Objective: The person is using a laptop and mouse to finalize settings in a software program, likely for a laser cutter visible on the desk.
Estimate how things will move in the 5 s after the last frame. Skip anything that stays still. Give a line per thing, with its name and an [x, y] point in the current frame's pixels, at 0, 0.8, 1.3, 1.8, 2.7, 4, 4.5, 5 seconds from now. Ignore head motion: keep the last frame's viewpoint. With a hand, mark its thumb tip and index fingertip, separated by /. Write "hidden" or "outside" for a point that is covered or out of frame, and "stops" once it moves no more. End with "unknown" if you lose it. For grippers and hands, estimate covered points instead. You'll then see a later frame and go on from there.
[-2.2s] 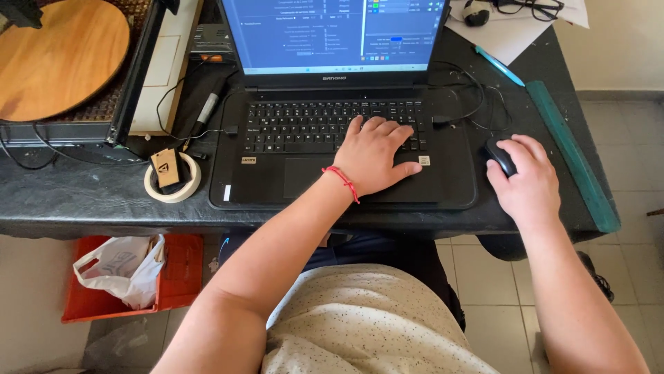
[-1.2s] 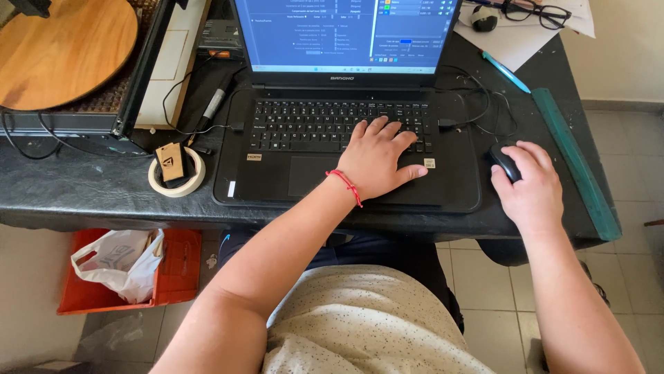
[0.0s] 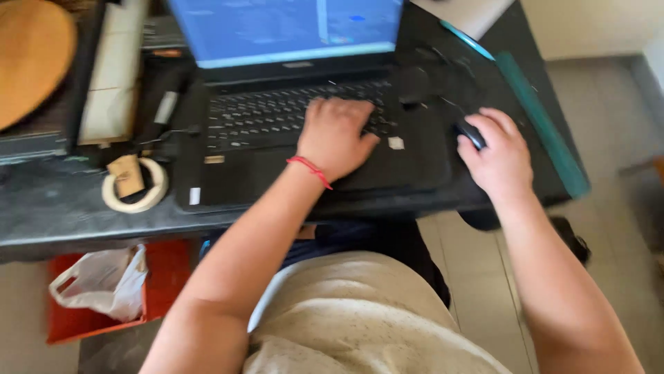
left hand: [374, 137]/[369, 108] [370, 120]/[384, 105] [250, 142]/[242, 120] [205, 161]/[202, 149] stops

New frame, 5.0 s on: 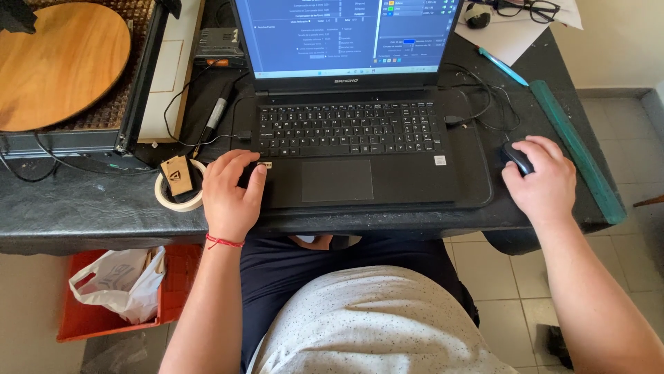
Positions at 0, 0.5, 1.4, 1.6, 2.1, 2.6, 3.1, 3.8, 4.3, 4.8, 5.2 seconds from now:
right hand: [510, 163]/[513, 147] [510, 164]/[514, 147] [443, 178]/[445, 154] [505, 154]/[516, 130] [509, 156]/[512, 145] [509, 155]/[511, 144] [508, 155]/[510, 144] [509, 158]/[513, 146] [508, 158]/[511, 147] [508, 157]/[510, 147] [507, 155]/[514, 138]

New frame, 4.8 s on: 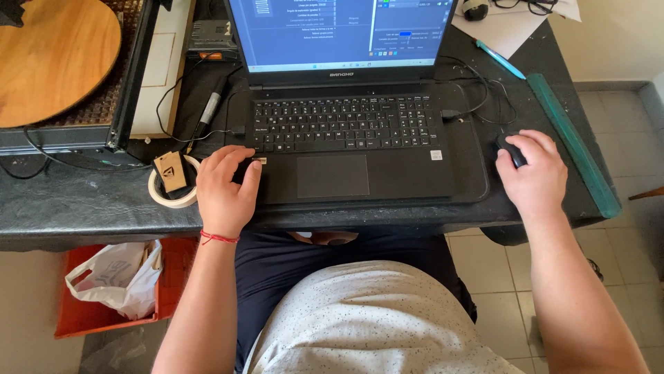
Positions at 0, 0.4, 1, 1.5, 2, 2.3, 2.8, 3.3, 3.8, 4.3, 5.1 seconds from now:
right hand: [504, 151]/[507, 141] [504, 149]/[511, 132] [419, 137]/[414, 127] stops

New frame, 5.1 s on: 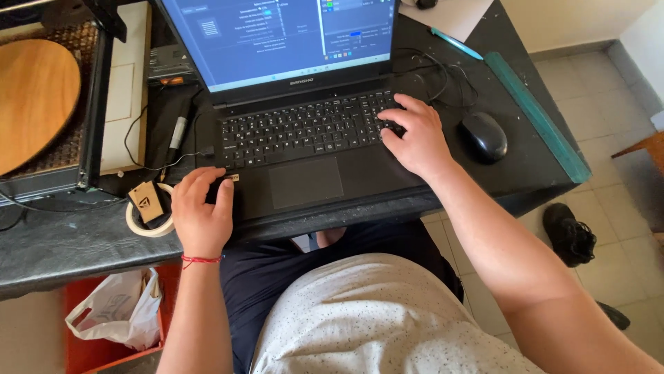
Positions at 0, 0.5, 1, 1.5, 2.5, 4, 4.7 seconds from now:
right hand: [385, 130]/[378, 117] [389, 122]/[381, 115] [464, 137]/[472, 116] [468, 138]/[470, 116] [470, 138]/[472, 120] [474, 140]/[474, 123] [477, 140]/[475, 123]

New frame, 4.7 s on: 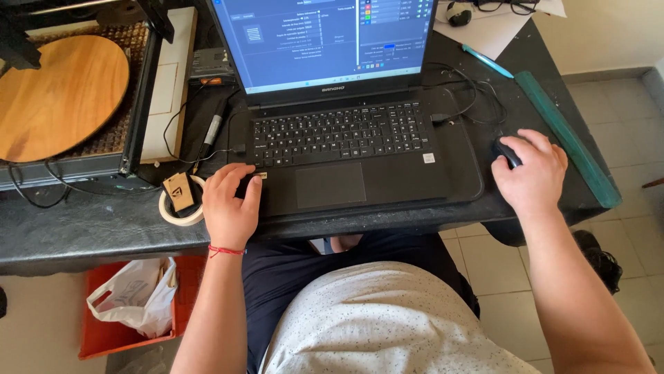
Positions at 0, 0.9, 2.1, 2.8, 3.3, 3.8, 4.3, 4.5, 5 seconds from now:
right hand: [504, 157]/[503, 141] [421, 171]/[426, 146] [498, 154]/[503, 141] [498, 154]/[502, 141] [431, 176]/[435, 151] [476, 152]/[486, 131] [493, 155]/[505, 136] [496, 155]/[502, 137] [495, 155]/[508, 131]

